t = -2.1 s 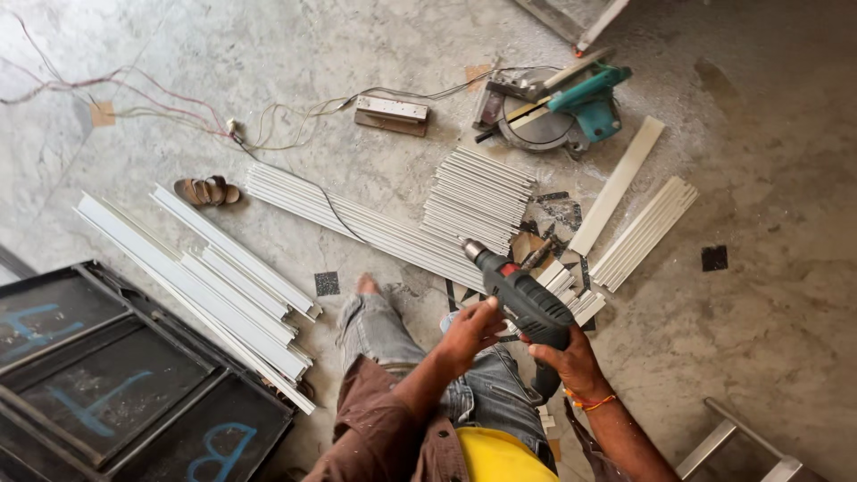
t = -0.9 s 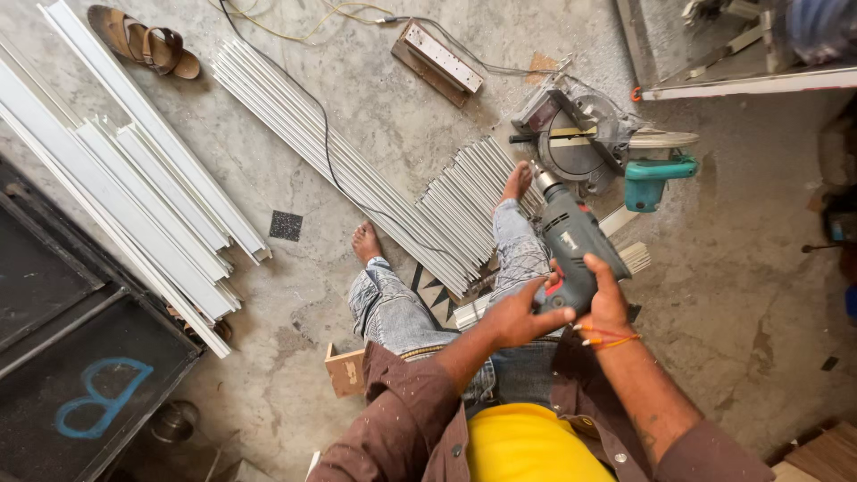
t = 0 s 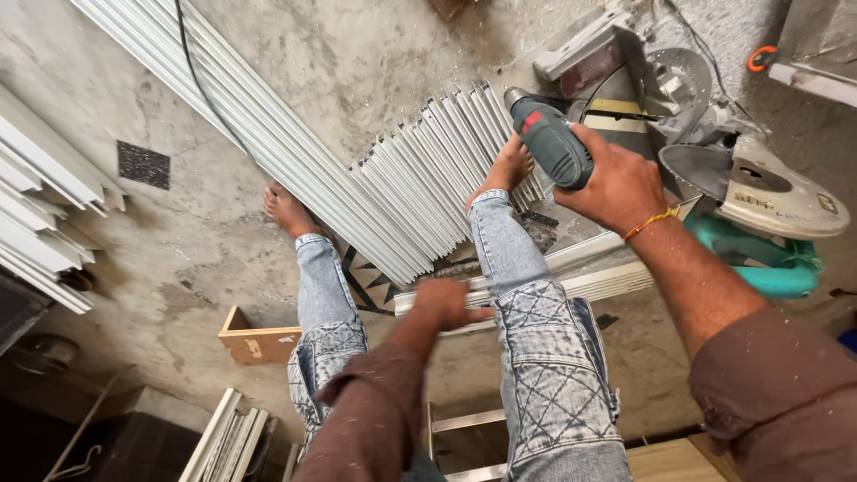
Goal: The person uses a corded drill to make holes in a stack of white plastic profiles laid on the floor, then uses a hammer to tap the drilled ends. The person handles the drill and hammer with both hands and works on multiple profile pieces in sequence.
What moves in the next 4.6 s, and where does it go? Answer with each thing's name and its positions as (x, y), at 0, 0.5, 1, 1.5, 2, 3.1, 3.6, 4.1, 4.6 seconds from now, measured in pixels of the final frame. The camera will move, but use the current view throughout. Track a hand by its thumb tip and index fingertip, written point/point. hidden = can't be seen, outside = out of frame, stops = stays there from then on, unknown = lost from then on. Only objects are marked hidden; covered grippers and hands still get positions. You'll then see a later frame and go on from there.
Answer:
corded electric drill: (549, 142) (575, 150) (579, 149) (573, 140) (539, 145) (553, 129) (597, 114) (595, 267) outside
left hand: (490, 319)/(456, 301) (485, 393)/(459, 388) (456, 330)/(443, 336) (454, 328)/(441, 336) (450, 334)/(438, 341) (440, 337)/(430, 338) (392, 386)/(382, 384) outside outside
right hand: (556, 191)/(573, 126) (571, 180)/(595, 139) (576, 180)/(597, 141) (569, 174)/(594, 131) (531, 189)/(555, 127) (537, 174)/(567, 118) (610, 154)/(595, 148) outside outside

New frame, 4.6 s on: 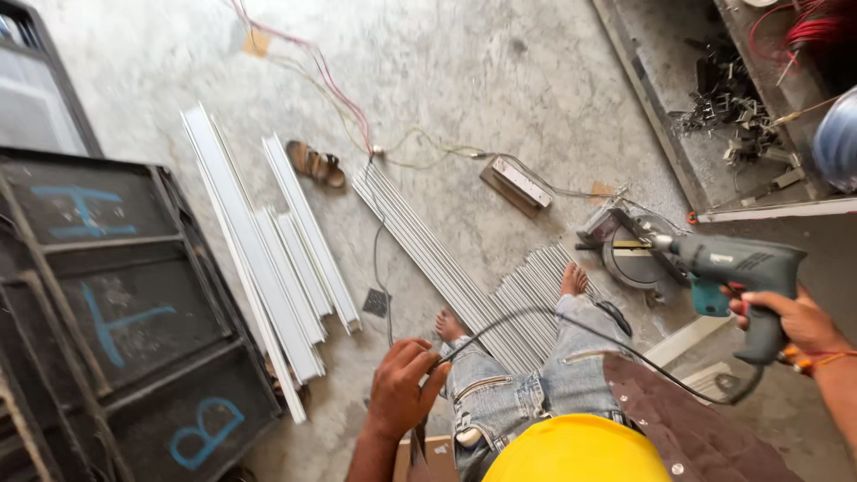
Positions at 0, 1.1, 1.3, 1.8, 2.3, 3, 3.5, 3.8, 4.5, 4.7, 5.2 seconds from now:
corded electric drill: (739, 270) (711, 180) (647, 174) (783, 78) (626, 97) (571, 104) (512, 125) stops
left hand: (446, 365)/(437, 359) (688, 128)/(660, 150) (728, 130)/(694, 143) (760, 98)/(743, 98) (598, 70)/(578, 75) (495, 182)/(476, 164) (527, 293)/(542, 293) (526, 318)/(528, 311) (546, 407)/(542, 391) (564, 374)/(560, 360) (568, 296)/(571, 285)
right hand: (743, 294)/(728, 286) (715, 179)/(711, 190) (659, 163)/(655, 162) (690, 187)/(681, 185) (712, 308)/(703, 312) (679, 328)/(676, 328) (585, 393)/(576, 393) (572, 438)/(558, 447) outside (570, 462)/(563, 460) (568, 396)/(563, 394)

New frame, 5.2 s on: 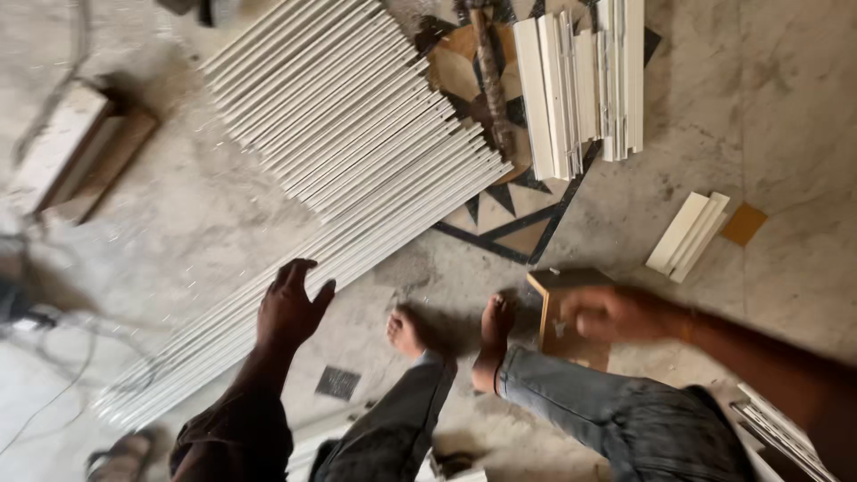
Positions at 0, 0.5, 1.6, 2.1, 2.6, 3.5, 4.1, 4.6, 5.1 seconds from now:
wooden-handled hammer: (489, 74) (500, 83) (579, 203) (563, 246) (552, 229) (538, 207) (536, 214) (527, 223) (532, 208)
left hand: (330, 287)/(311, 266) (301, 292)/(282, 263) (419, 254)/(429, 230) stops
right hand: (581, 323)/(574, 313) (506, 120)/(523, 110) (570, 218)/(575, 210) (559, 258)/(561, 255) (541, 231)/(549, 228) (538, 213)/(547, 209) (533, 217)/(541, 217) (519, 219)/(525, 225) (516, 199)/(526, 198)

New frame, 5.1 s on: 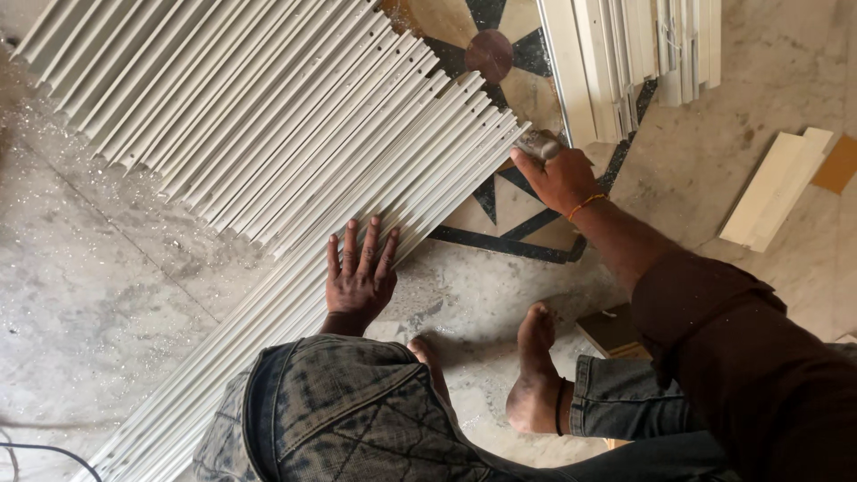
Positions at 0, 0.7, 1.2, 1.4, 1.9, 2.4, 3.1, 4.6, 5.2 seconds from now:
wooden-handled hammer: (550, 167) (553, 169) (554, 168) (552, 167) (535, 189) (547, 169) (532, 162) (520, 160) (534, 148)
right hand: (515, 157)/(528, 154) (518, 155)/(528, 149) (521, 156)/(539, 145) (517, 156)/(533, 145) (501, 159)/(510, 158) (507, 157)/(514, 151) (497, 153)/(514, 143) (484, 151)/(497, 147) (497, 135)/(512, 123)

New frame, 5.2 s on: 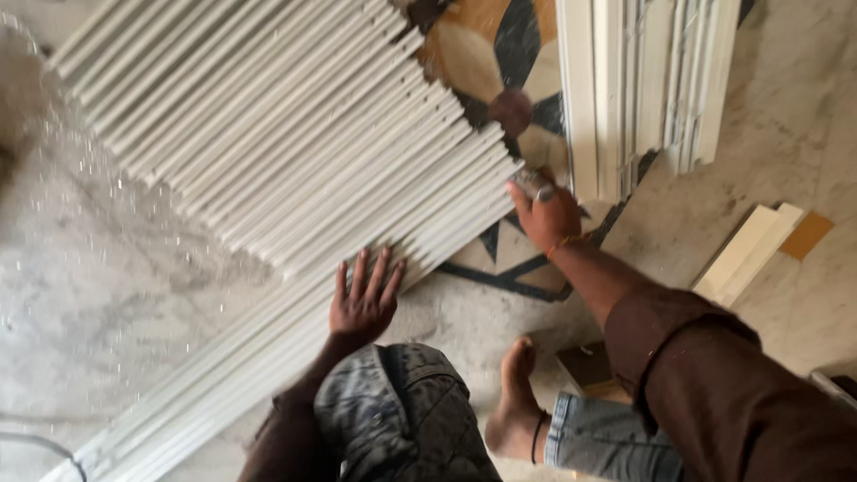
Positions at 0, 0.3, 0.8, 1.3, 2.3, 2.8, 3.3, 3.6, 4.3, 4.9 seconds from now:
wooden-handled hammer: (541, 202) (537, 198) (529, 196) (519, 216) (521, 201) (511, 214) (506, 217) (503, 223) (518, 190) (514, 186)
left hand: (389, 294)/(400, 263) (393, 295)/(399, 264) (392, 301)/(399, 266) (392, 300)/(399, 266) (394, 311)/(384, 260) stops
right hand: (507, 187)/(522, 176) (508, 186)/(525, 175) (500, 187)/(517, 177) (487, 189)/(507, 186) (492, 191)/(512, 179) (484, 184)/(505, 180) (476, 190)/(494, 181) (471, 195)/(483, 193) (484, 173)/(499, 168) (483, 173)/(503, 163)

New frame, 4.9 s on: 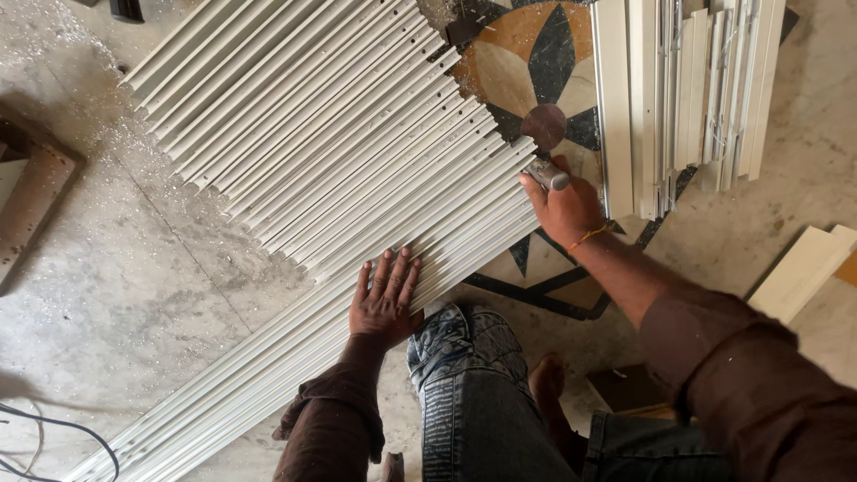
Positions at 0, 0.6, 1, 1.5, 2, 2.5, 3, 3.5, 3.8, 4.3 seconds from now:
wooden-handled hammer: (554, 194) (544, 209) (536, 213) (575, 193) (565, 181) (570, 180) (553, 192) (535, 197) (541, 219) (567, 213)
left hand: (423, 311)/(418, 260) (425, 310)/(417, 260) (425, 309)/(418, 256) (425, 303)/(423, 252) (434, 301)/(426, 248) (437, 304)/(428, 250) (435, 306)/(429, 250) (436, 305)/(425, 247) (435, 304)/(426, 247) (452, 256)/(422, 204)
right hand: (523, 179)/(544, 169) (512, 175)/(533, 175) (508, 188)/(528, 189) (541, 156)/(548, 150) (532, 162)/(542, 149) (530, 157)/(544, 151) (520, 167)/(531, 165) (506, 174)/(523, 167) (506, 174)/(522, 174) (540, 176)/(544, 174)

